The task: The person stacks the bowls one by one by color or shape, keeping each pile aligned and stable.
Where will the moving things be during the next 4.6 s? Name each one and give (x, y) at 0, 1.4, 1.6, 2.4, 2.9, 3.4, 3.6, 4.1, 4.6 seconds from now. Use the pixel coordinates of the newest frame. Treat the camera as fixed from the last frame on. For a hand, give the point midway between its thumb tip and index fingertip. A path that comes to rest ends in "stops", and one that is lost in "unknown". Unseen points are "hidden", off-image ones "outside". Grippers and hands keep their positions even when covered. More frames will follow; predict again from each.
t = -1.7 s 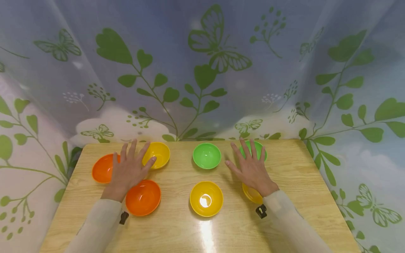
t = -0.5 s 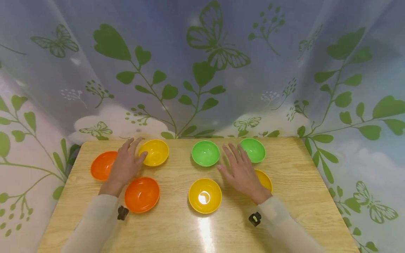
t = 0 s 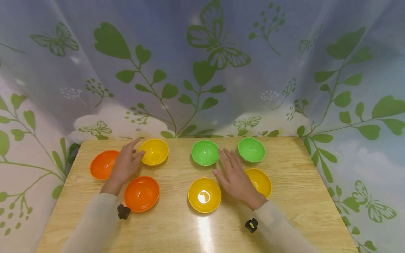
yellow bowl: (154, 152) (154, 152) (154, 152) (151, 150) (155, 152) (161, 156) (165, 158) (175, 166) (183, 173)
left hand: (145, 144) (145, 149) (146, 149) (144, 148) (146, 148) (153, 151) (157, 153) (167, 158) (175, 163)
right hand: (216, 158) (217, 171) (217, 173) (213, 179) (212, 182) stops

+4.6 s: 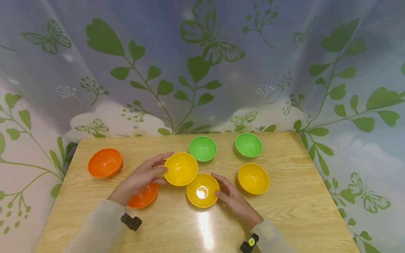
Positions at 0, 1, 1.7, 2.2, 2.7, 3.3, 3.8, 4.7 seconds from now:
yellow bowl: (180, 169) (192, 179) (197, 184) (200, 187) (202, 188) stops
left hand: (172, 159) (184, 168) (189, 171) (192, 173) stops
right hand: (212, 179) (213, 180) (213, 180) (213, 179) (213, 179) (214, 179) (215, 179) (228, 177)

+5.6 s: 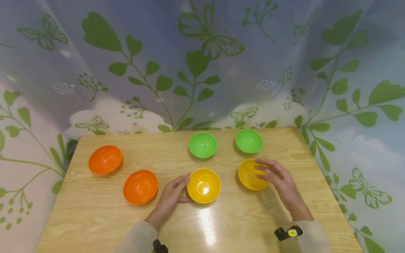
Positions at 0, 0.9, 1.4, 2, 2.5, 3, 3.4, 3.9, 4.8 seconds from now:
yellow bowl: (254, 174) (254, 174) (254, 174) (254, 175) (252, 174) (246, 172) (241, 173) (237, 173) (223, 178)
right hand: (259, 163) (265, 164) (261, 165) (261, 167) (260, 167) (254, 164) (250, 164) (245, 164) (232, 168)

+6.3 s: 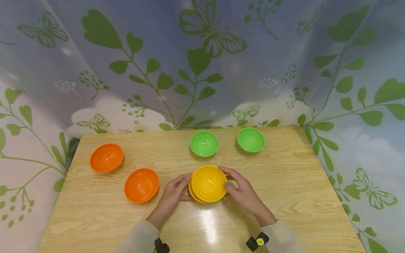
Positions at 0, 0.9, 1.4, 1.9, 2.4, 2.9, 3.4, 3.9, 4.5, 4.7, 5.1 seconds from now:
right hand: (220, 173) (218, 175) (217, 174) (217, 173) (218, 171) (221, 164) (222, 155) (221, 147) (218, 142) (217, 140) (215, 139)

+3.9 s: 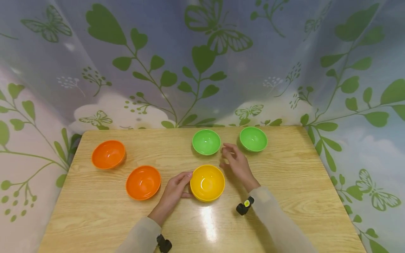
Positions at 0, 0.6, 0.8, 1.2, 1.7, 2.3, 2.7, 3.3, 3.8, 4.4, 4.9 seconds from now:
green bowl: (206, 142) (206, 142) (206, 142) (206, 142) (206, 142) (206, 144) (207, 145) (207, 148) (209, 148) (211, 152) (211, 159)
right hand: (223, 146) (221, 140) (219, 139) (217, 138) (216, 137) (216, 139) (217, 140) (218, 142) (220, 142) (221, 145) (223, 150)

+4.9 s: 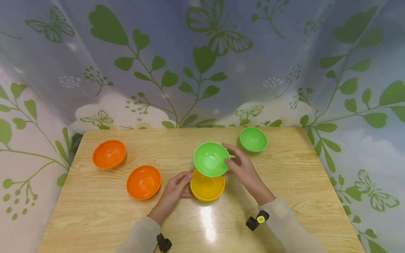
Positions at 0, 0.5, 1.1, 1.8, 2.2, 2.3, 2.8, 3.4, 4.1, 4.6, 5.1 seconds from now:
green bowl: (211, 159) (212, 169) (212, 173) (212, 179) (209, 181) stops
right hand: (223, 150) (222, 158) (223, 161) (222, 166) (220, 169) (219, 169) (219, 170) (219, 169) (220, 169) (224, 170) (233, 166)

